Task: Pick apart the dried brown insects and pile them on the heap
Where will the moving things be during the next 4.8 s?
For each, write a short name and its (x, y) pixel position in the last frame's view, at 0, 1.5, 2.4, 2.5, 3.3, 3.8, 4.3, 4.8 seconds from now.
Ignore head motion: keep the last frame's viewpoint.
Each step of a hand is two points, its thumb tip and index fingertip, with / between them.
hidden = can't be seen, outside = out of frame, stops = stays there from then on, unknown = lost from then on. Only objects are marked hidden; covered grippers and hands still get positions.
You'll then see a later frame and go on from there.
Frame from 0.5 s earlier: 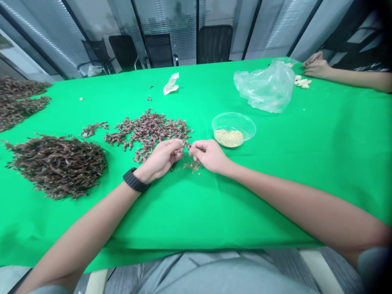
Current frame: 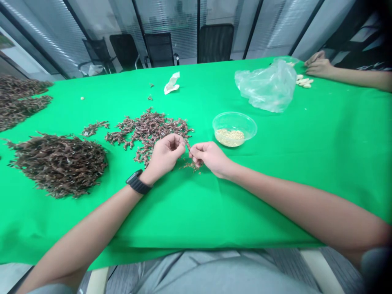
dried brown insect: (188, 148) (188, 148) (189, 145) (190, 143) (188, 139) (190, 143) stops
left hand: (186, 145)/(184, 146) (186, 147)/(180, 149) (189, 144)/(188, 141) (193, 146)/(193, 142) (188, 143)/(192, 140) (192, 149)/(196, 149) (193, 149)/(194, 156) (192, 148)/(192, 155)
right hand: (185, 150)/(192, 158) (190, 153)/(193, 161) (185, 147)/(191, 155) (185, 146)/(192, 155) (194, 141)/(192, 141) (194, 144)/(191, 145) (193, 146)/(192, 149) (194, 147)/(194, 149)

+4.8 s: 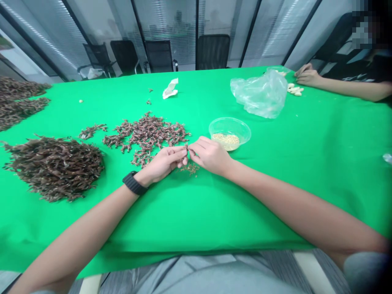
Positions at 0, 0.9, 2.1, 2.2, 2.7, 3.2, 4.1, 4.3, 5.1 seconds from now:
left hand: (189, 152)/(189, 159) (186, 158)/(194, 150) (190, 153)/(192, 145) (191, 154)/(193, 146) (190, 155)/(193, 144) (189, 156)/(193, 143) (191, 154)/(194, 147) stops
right hand: (191, 151)/(190, 153) (191, 152)/(193, 155) (191, 150)/(192, 155) (191, 151)/(192, 156) (192, 151)/(199, 158) (191, 150)/(193, 153) (192, 152)/(193, 158) (192, 152)/(196, 160) (189, 154)/(190, 160)

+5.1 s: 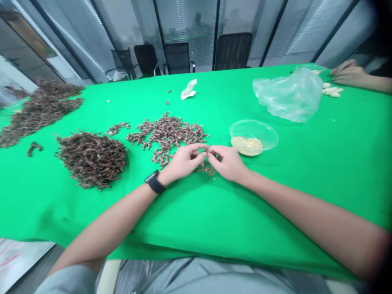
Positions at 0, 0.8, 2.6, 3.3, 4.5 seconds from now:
left hand: (207, 155)/(210, 147) (196, 151)/(197, 145) unknown

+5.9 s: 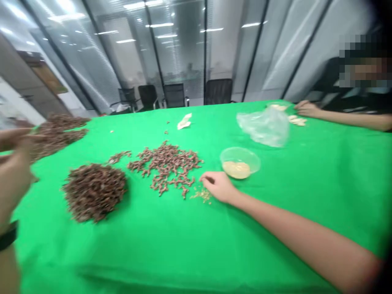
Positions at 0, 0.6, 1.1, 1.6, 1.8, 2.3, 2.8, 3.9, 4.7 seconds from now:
right hand: (204, 181)/(200, 184) (201, 182)/(196, 182) (188, 201)/(188, 191) (191, 196)/(192, 191) (191, 197)/(192, 193) (195, 191)/(195, 195) (197, 188)/(197, 191) (201, 182)/(202, 186) (198, 181)/(200, 183)

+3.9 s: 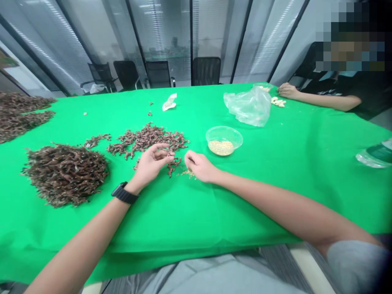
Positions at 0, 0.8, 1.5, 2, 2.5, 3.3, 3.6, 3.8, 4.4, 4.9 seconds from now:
dried brown insect: (170, 154) (170, 156) (179, 160) (179, 160) (178, 162) (178, 160) (178, 161) (178, 160) (173, 156) (174, 156)
left hand: (175, 158)/(171, 148) (174, 160)/(172, 149) (181, 163)/(180, 170) (182, 165)/(182, 173) (182, 166)/(180, 173) (180, 162)/(177, 170) (177, 161)/(178, 168) (182, 166)/(180, 168) (174, 156)/(173, 166) (175, 155)/(175, 164)
right hand: (186, 161)/(188, 165) (184, 160)/(185, 162) (182, 161)/(183, 163) (182, 162)/(183, 163) (181, 162)/(183, 164) (181, 160)/(181, 157) (181, 160)/(182, 159) (180, 159)/(182, 158) (189, 169)/(189, 171) (185, 162)/(187, 163)

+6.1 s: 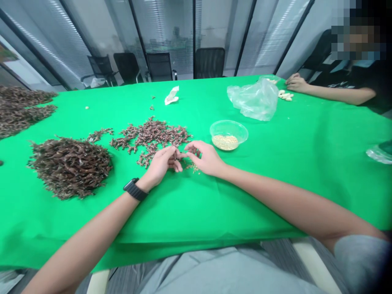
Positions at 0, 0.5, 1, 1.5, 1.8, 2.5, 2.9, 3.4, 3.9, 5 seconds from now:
left hand: (178, 148)/(179, 155) (183, 150)/(183, 157) (188, 157)/(186, 163) (189, 158)/(187, 163) (189, 159)/(187, 164) (187, 158)/(184, 166) (187, 158)/(184, 166) (187, 158)/(185, 166) (187, 158)/(185, 166) (185, 160)/(182, 165)

